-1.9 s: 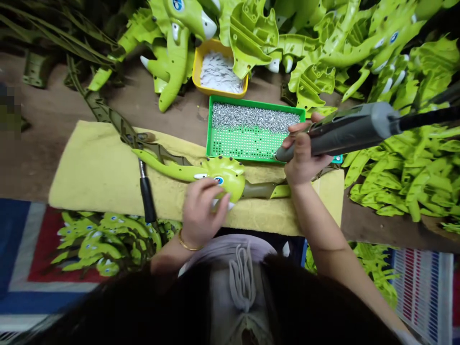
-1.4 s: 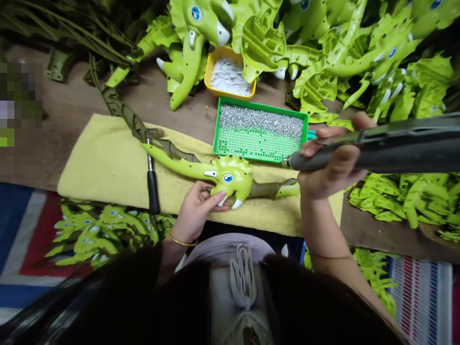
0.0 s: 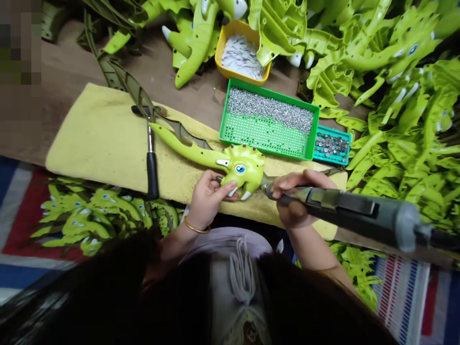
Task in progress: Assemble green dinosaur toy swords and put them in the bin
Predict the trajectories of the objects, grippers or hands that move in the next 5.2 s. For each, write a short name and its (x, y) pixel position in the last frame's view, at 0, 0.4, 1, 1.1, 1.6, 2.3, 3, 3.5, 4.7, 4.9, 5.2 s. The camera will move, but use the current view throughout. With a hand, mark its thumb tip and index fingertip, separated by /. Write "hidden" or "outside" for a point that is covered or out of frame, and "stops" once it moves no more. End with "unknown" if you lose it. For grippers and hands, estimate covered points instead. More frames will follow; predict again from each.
gray electric screwdriver: (349, 209) (358, 174) (374, 119) (376, 138) (339, 156) (328, 110) hidden hidden (309, 141) (301, 142) (302, 145)
left hand: (240, 183)/(223, 179) (239, 184)/(225, 181) (239, 184)/(226, 180) (240, 184)/(227, 180) (239, 183)/(226, 181) (240, 183)/(226, 181) (244, 197)/(226, 181) (243, 195)/(226, 180) (246, 201)/(235, 181) (223, 179)/(205, 170) (207, 150)/(194, 151)

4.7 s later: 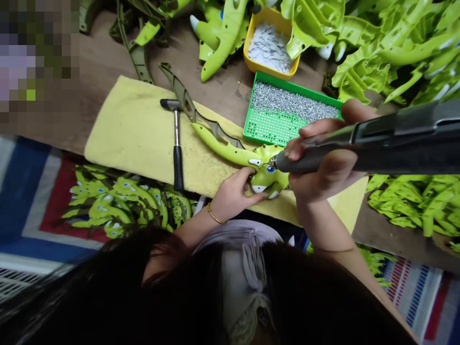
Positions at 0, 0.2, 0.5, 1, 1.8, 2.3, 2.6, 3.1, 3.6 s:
green dinosaur toy sword: (264, 168) (262, 170) (258, 171) (260, 173) (270, 171) (257, 176) (255, 177) (265, 173) (271, 172)
gray electric screwdriver: (377, 145) (373, 144) (372, 149) (371, 155) (358, 98) (343, 120) (348, 133) (370, 117) (349, 97)
left hand: (268, 197)/(256, 177) (248, 175)/(228, 165) (233, 146)/(218, 145) (233, 150)/(217, 148) (236, 152)/(226, 150) (236, 152)/(225, 149) (235, 152)/(225, 151) (235, 155)/(225, 152) (217, 141)/(207, 136)
right hand: (337, 161)/(354, 107) (308, 163)/(323, 111) unknown

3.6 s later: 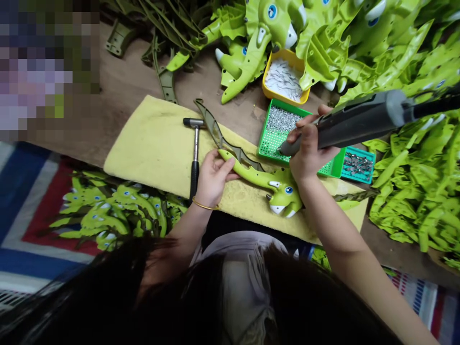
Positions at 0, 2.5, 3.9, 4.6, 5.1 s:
green dinosaur toy sword: (287, 189) (80, 212) (167, 181) (160, 193) (124, 214)
gray electric screwdriver: (351, 124) (377, 113) stops
left hand: (238, 159)/(225, 153) (106, 252)/(106, 223) (176, 215)/(183, 203) (173, 223)/(185, 213) (130, 241)/(130, 229)
right hand: (305, 131)/(320, 105) (278, 78)/(283, 85) (185, 218)/(191, 206) (158, 227)/(171, 216) (188, 188)/(190, 179)

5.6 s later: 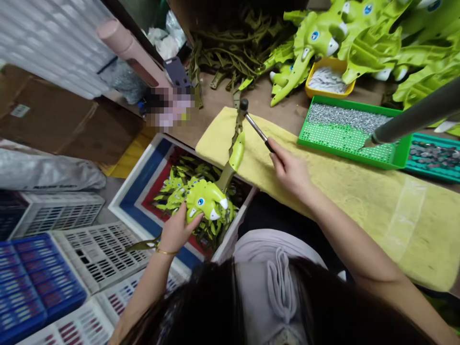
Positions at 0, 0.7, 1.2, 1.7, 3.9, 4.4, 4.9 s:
green dinosaur toy sword: (205, 201) (228, 183) (224, 183) (181, 216) hidden hidden hidden
small black-handled hammer: (260, 132) (242, 155) (269, 149) (289, 145) (236, 144) stops
left hand: (200, 214)/(189, 204) (226, 198)/(212, 187) (220, 198)/(203, 189) (188, 219)/(185, 222) (198, 188)/(193, 182) unknown
right hand: (272, 157)/(268, 141) (267, 189)/(256, 171) unknown

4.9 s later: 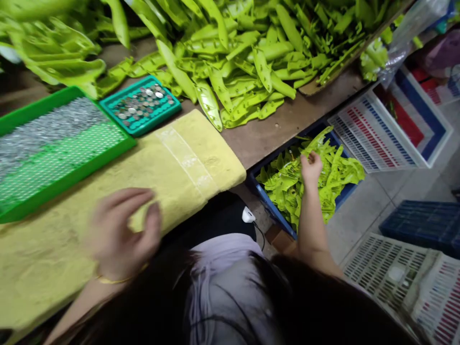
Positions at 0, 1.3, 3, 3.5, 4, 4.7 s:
green dinosaur half shell: hidden (104, 195) (137, 188) (98, 199) (76, 198) (81, 204)
left hand: (179, 203)/(172, 195) (103, 208)/(116, 193) (153, 235)/(140, 216) (88, 230)/(106, 213) outside unknown
right hand: (304, 156)/(310, 153) (99, 175)/(102, 176) (38, 125)/(38, 129) (97, 217)/(105, 208) (91, 220)/(92, 215) (88, 224)/(106, 214)

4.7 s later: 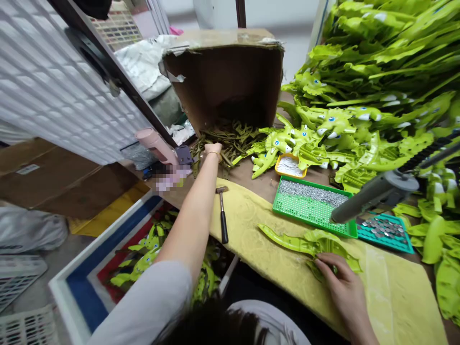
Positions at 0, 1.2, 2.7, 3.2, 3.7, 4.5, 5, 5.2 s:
green dinosaur half shell: (320, 246) (334, 250) (322, 253) (336, 252) stops
olive curved plastic blade: hidden (268, 222) (278, 229) (281, 230) (274, 231) stops
left hand: (220, 139)/(216, 141) (305, 250)/(308, 236) (309, 260)/(310, 255) (325, 255)/(314, 243) (318, 267)/(318, 255) (327, 274)/(321, 268) (326, 265)/(317, 266) (328, 263)/(319, 265)
right hand: (317, 262)/(317, 259) (327, 270)/(326, 262) (324, 252)/(319, 242) (320, 265)/(318, 249) (324, 265)/(320, 262) (338, 273)/(336, 268) (328, 277)/(325, 273) (330, 280)/(326, 275)

